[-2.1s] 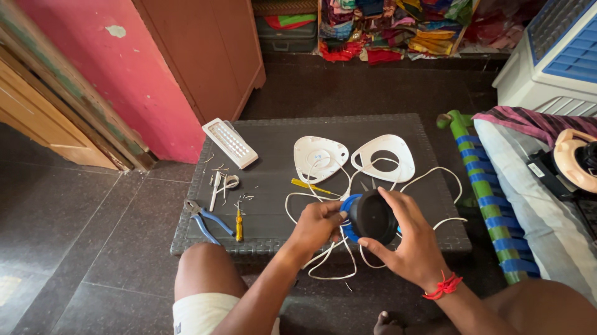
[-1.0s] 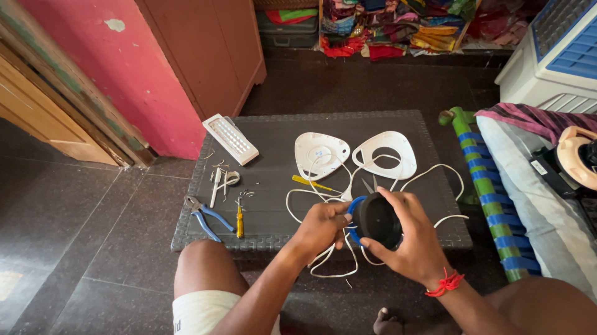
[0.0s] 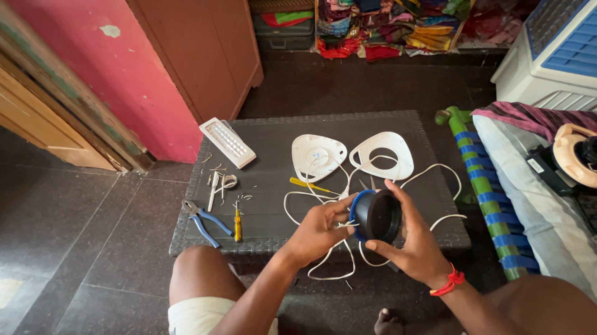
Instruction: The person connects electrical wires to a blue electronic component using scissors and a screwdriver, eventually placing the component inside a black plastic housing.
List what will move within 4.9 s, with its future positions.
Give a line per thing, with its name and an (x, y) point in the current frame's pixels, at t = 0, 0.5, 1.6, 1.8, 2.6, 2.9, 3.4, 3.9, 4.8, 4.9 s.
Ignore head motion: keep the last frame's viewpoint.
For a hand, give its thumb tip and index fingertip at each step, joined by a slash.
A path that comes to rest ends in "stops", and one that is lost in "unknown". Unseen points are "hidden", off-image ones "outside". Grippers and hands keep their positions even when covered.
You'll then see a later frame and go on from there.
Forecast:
round black and blue plastic housing: (376, 216) (383, 214) (380, 220) (376, 223) (379, 231) (377, 232) (371, 233) (368, 230) (250, 224) (242, 225)
white electrical cable with plug: (341, 233) (345, 228) (343, 235) (343, 222) (341, 220) (342, 210) (340, 213) (340, 213) (340, 213) (331, 232)
left hand: (355, 231)/(362, 194) (356, 217)/(349, 218) (350, 208)/(361, 214) (367, 229)/(362, 216) (351, 218)/(363, 218) (348, 216)/(360, 218) (360, 226)/(359, 221) (360, 227)/(352, 220) (242, 228)/(253, 219) (234, 229)/(247, 220)
right hand: (368, 244)/(388, 184) (372, 235)/(396, 185) (365, 246)/(391, 185) (357, 249)/(384, 186) (391, 215)/(380, 203) (385, 216)/(382, 206) (379, 224)/(383, 198) (366, 234)/(369, 224) (325, 293)/(312, 248) (322, 285)/(315, 254)

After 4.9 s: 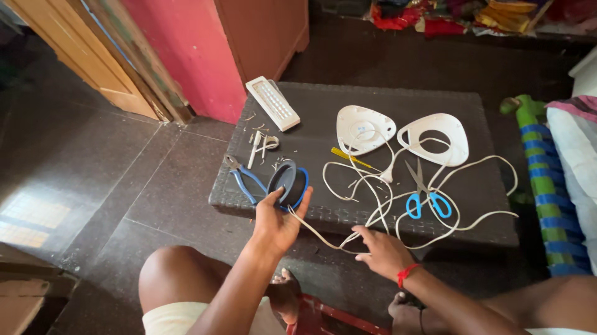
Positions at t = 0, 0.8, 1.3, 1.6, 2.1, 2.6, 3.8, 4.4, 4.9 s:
round black and blue plastic housing: (288, 186) (302, 185) (304, 185) (312, 187) (310, 187) (310, 190) (380, 205) (374, 201) (373, 202)
white electrical cable with plug: (382, 205) (393, 152) (396, 173) stops
left hand: (280, 189)/(293, 181) (296, 191)/(284, 187) (306, 195)/(284, 180) (297, 202)/(290, 183) (304, 189)/(285, 178) (310, 194)/(289, 182) (380, 212)/(376, 196) (379, 212)/(371, 199) (364, 205)/(360, 197)
right hand: (357, 257)/(354, 226) (403, 146)/(408, 139) (341, 167)/(337, 150) (310, 160)/(307, 156) (299, 149)/(297, 144) (308, 144)/(306, 145) (390, 195)/(385, 178) (377, 194)/(374, 176) (433, 169)/(436, 158)

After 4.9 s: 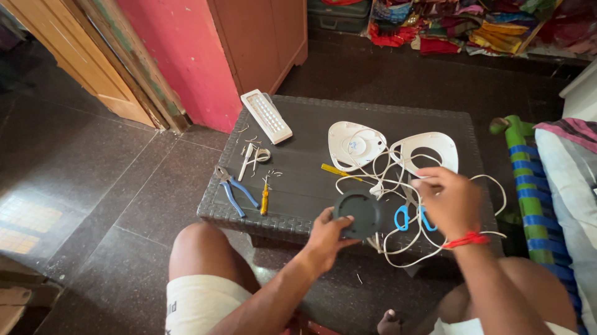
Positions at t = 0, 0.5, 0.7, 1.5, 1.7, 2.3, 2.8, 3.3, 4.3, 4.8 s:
round black and blue plastic housing: (358, 215) (313, 216) (320, 213) (323, 213) (323, 213) (332, 219) (331, 222) (333, 224) (333, 221) (331, 219)
long yellow screwdriver: (340, 172) (340, 172) (340, 172) (332, 163) (351, 132) (358, 195) (353, 195) (344, 193) (344, 191) (332, 187)
left hand: (349, 217)/(346, 209) (312, 218)/(299, 201) (317, 214)/(307, 197) (319, 215)/(311, 197) (322, 215)/(312, 198) (327, 223)/(320, 201) (327, 224)/(324, 203) (328, 226)/(325, 205) (329, 223)/(327, 206) (328, 221)/(323, 206)
right hand: (417, 184)/(420, 174) (396, 201)/(395, 196) (351, 190)/(350, 181) (337, 167)/(331, 161) (346, 136)/(350, 125) (360, 187)/(364, 170) (356, 190)/(360, 179) (341, 196)/(346, 186) (336, 188)/(348, 184) (331, 184)/(325, 171)

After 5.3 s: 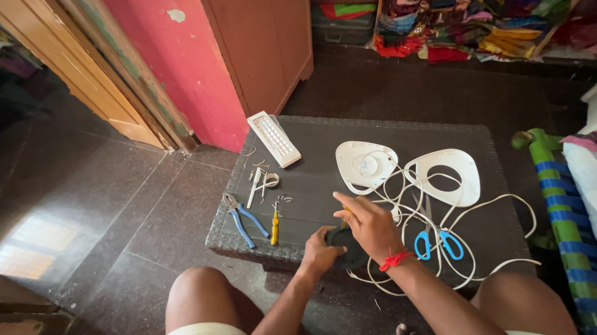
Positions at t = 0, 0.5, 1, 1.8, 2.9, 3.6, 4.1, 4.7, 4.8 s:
round black and blue plastic housing: (348, 248) (349, 247) (348, 245) (349, 242) (350, 243) (350, 244) (344, 240) (345, 235) (345, 235)
long yellow screwdriver: (346, 217) (353, 214) (351, 213) (349, 211) (348, 211) (352, 208) (361, 207) (455, 240) (439, 242)
left hand: (345, 249)/(337, 231) (346, 247)/(336, 229) (345, 247)/(336, 229) (346, 245)/(338, 230) (346, 246)/(337, 230) (345, 246)/(336, 232) (343, 240)/(331, 227) (346, 293)/(324, 255) (346, 296)/(327, 254)
right hand: (339, 215)/(338, 194) (340, 213)/(354, 209) (347, 211)/(342, 204) (350, 208)/(340, 195) (348, 206)/(340, 199) (344, 210)/(353, 202) (355, 203)/(377, 204) (458, 250)/(450, 238) (444, 263)/(436, 256)

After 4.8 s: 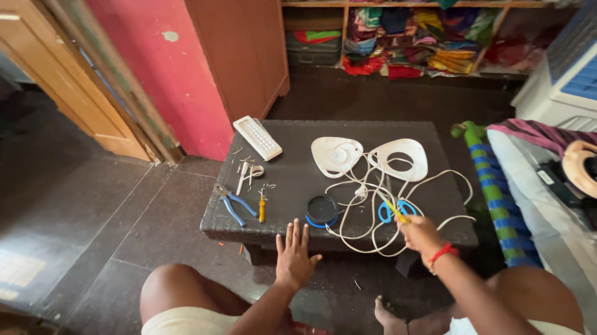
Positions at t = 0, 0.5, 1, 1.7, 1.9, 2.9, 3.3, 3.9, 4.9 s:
long yellow screwdriver: (394, 209) (387, 226) (379, 177) (312, 159) (312, 162) (317, 168) (316, 166) (338, 164) (337, 171)
left hand: (321, 255)/(305, 222) (326, 266)/(303, 221) (319, 243)/(292, 213) (263, 178)/(262, 177) (264, 184)/(266, 180) (256, 187)/(258, 188) (277, 178)/(278, 178) (321, 179)/(322, 181) (316, 206)/(299, 196)
right hand: (399, 225)/(393, 222) (391, 238)/(396, 235) (381, 192)/(386, 194) (305, 169)/(312, 171) (305, 173)/(312, 175) (312, 176)/(319, 177) (304, 173)/(305, 167) (323, 173)/(323, 174) (327, 176)/(328, 176)

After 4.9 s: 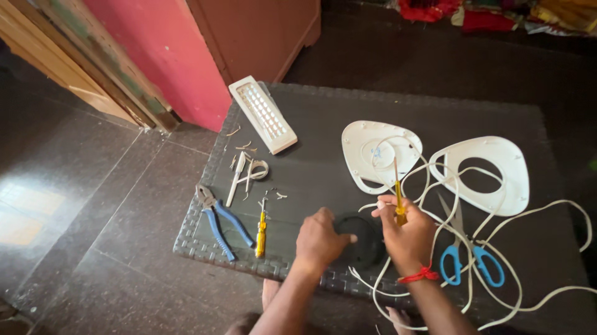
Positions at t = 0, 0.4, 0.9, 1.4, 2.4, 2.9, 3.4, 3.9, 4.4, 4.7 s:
round black and blue plastic housing: (357, 241) (353, 199) (353, 201) (354, 202) (346, 203) stops
long yellow screwdriver: (398, 195) (384, 197) (360, 204) (368, 196) (391, 201) (383, 202) (382, 201) (369, 209) stops
left hand: (354, 238)/(330, 218) (349, 208)/(339, 182) (345, 209)/(338, 182) (346, 207)/(338, 184) (345, 213)/(327, 187) stops
right hand: (380, 202)/(382, 200) (367, 206)/(369, 201) (358, 219)/(357, 213) (359, 216)/(359, 204) (382, 204)/(383, 196) (371, 206)/(373, 198) (370, 207)/(372, 197) (352, 218)/(354, 193) (373, 204)/(361, 181) (354, 208)/(366, 196)

